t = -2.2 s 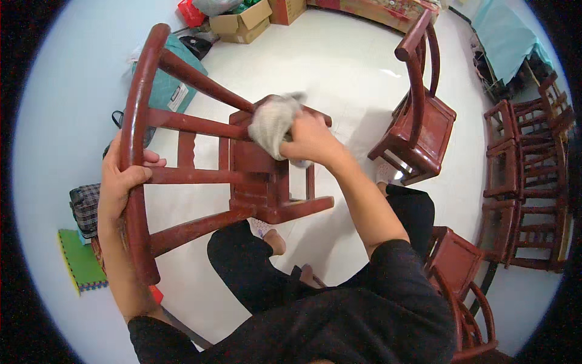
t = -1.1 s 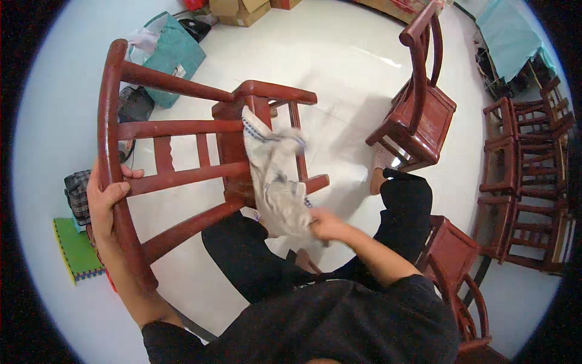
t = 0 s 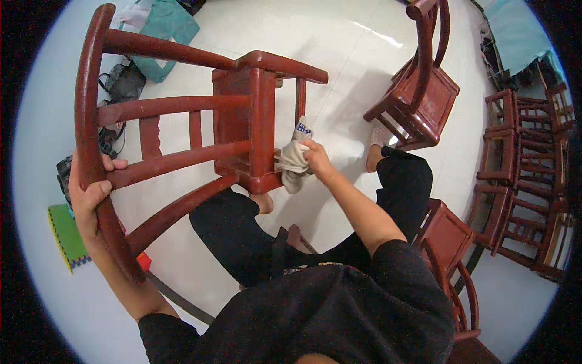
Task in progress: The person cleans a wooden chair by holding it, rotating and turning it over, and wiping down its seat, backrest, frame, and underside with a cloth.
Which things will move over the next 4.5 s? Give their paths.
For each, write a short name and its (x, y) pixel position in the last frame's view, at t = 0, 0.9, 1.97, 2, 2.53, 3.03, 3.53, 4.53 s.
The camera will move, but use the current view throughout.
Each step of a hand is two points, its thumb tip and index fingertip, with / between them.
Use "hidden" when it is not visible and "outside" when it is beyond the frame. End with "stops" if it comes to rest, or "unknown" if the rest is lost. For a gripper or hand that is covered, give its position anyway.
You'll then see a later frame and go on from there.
red wooden chair: (214, 127) (220, 142) (210, 141) (210, 136) (185, 145) (194, 176) (237, 141) (234, 149)
beige cloth with blue checks: (295, 159) (289, 159) (208, 248) (210, 239) (202, 221) (166, 80) (290, 87) (313, 166)
left hand: (103, 183)/(97, 143) (117, 173)/(117, 129) (122, 171)/(118, 136) (127, 168)/(122, 133) (135, 225)/(103, 165) (151, 304)/(115, 237) (155, 311)/(144, 294) (115, 273)/(107, 222)
right hand: (301, 156)/(293, 146) (252, 178)/(253, 171) (219, 287)/(200, 278) (210, 306)/(187, 304) (203, 241)/(189, 223) (158, 12)/outside (334, 60)/(341, 54) (299, 177)/(301, 175)

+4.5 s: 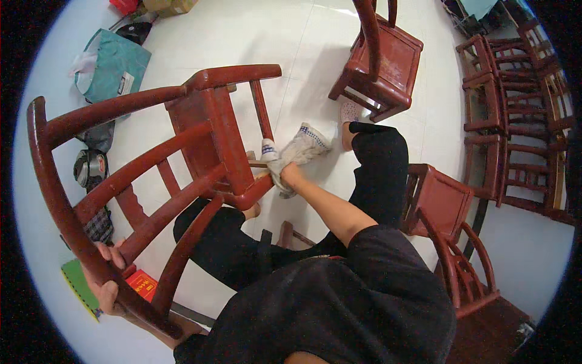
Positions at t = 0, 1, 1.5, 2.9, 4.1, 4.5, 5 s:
red wooden chair: (191, 159) (193, 137) (206, 136) (219, 126) (163, 171) (175, 167) (189, 155)
beige cloth with blue checks: (293, 157) (308, 116) (306, 125) (289, 116) (292, 127) (282, 118) (303, 113)
left hand: (110, 286)/(100, 246) (63, 110)/(65, 94) (80, 94)/(71, 82) (194, 95)/(193, 99) (141, 184)/(142, 181) (148, 167)/(151, 167) (161, 156)/(162, 157)
right hand: (281, 170)/(284, 168) (313, 108)/(303, 97) (328, 104)/(310, 97) (298, 105)/(281, 96) (308, 104)/(297, 103) (297, 97)/(286, 97) (308, 104)/(306, 97)

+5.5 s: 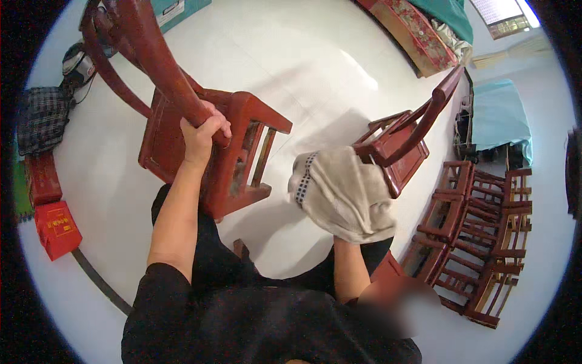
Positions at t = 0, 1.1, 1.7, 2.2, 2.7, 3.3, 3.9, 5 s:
red wooden chair: (200, 127) (219, 130) (208, 131) (202, 131) (196, 131) (201, 128) (194, 131) (194, 132)
beige cloth with blue checks: (344, 194) (277, 218) (249, 225) (243, 214) (280, 198) (281, 201) (267, 181) (240, 209)
left hand: (218, 120)/(213, 117) (248, 122)/(243, 121) (251, 127)/(242, 126) (244, 131)/(238, 128) (233, 126)/(226, 124) (237, 131)/(232, 125) (228, 131)/(222, 127) (224, 123)/(219, 119)
right hand: (342, 189)/(343, 167) (265, 219)/(266, 215) (232, 218)/(233, 213) (232, 195)/(234, 196) (265, 197)/(261, 187) (263, 206)/(262, 189) (252, 178)/(253, 161) (222, 220)/(218, 204)

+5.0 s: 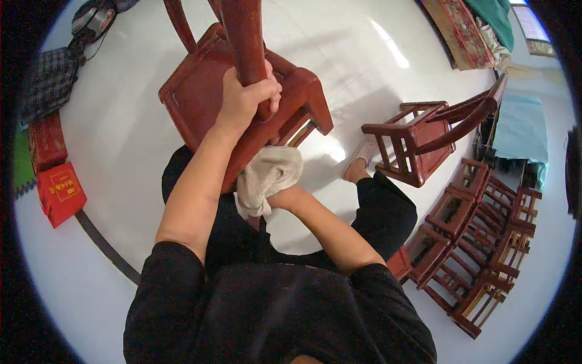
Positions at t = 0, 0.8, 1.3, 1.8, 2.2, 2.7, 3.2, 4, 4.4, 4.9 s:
red wooden chair: (236, 91) (251, 92) (221, 83) (192, 84) (197, 83) (184, 86) (180, 88) (183, 80) (184, 67) (233, 51)
beige cloth with blue checks: (268, 177) (253, 169) (255, 165) (278, 114) (325, 97) (316, 120) (283, 126) (308, 178) (328, 183) (314, 178)
left hand: (276, 85)/(270, 79) (250, 70)/(247, 64) (188, 54)/(185, 49) (152, 56)/(148, 57) (144, 66)/(142, 67) (143, 67)/(140, 70) (144, 60)/(140, 65) (163, 28)/(159, 33) (188, 1)/(179, 3) (289, 13)/(279, 9)
right hand: (248, 188)/(244, 170) (237, 188)/(238, 164) (233, 192)/(233, 162) (275, 126)/(281, 113) (366, 102)/(360, 91) (288, 107)/(290, 111) (294, 112)/(284, 111) (327, 168)/(307, 169) (335, 175)/(321, 172) (321, 188)/(313, 179)

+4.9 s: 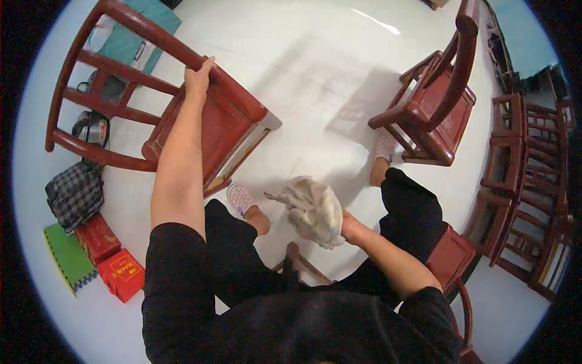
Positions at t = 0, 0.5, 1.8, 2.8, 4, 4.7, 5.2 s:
red wooden chair: (186, 123) (191, 117) (194, 114) (184, 107) (189, 106) stops
beige cloth with blue checks: (312, 209) (308, 205) (297, 224) (241, 131) (256, 161) (243, 159) (245, 154)
left hand: (215, 59)/(208, 60) (246, 138)/(245, 136) (178, 170)/(179, 175) (181, 158)/(191, 153) (179, 155)/(184, 149) stops
right hand: (319, 219)/(314, 210) (304, 230)/(298, 215) (304, 210)/(290, 206) (227, 149)/(232, 133) (239, 170)/(249, 161) (235, 158)/(234, 145) (236, 154)/(234, 142)

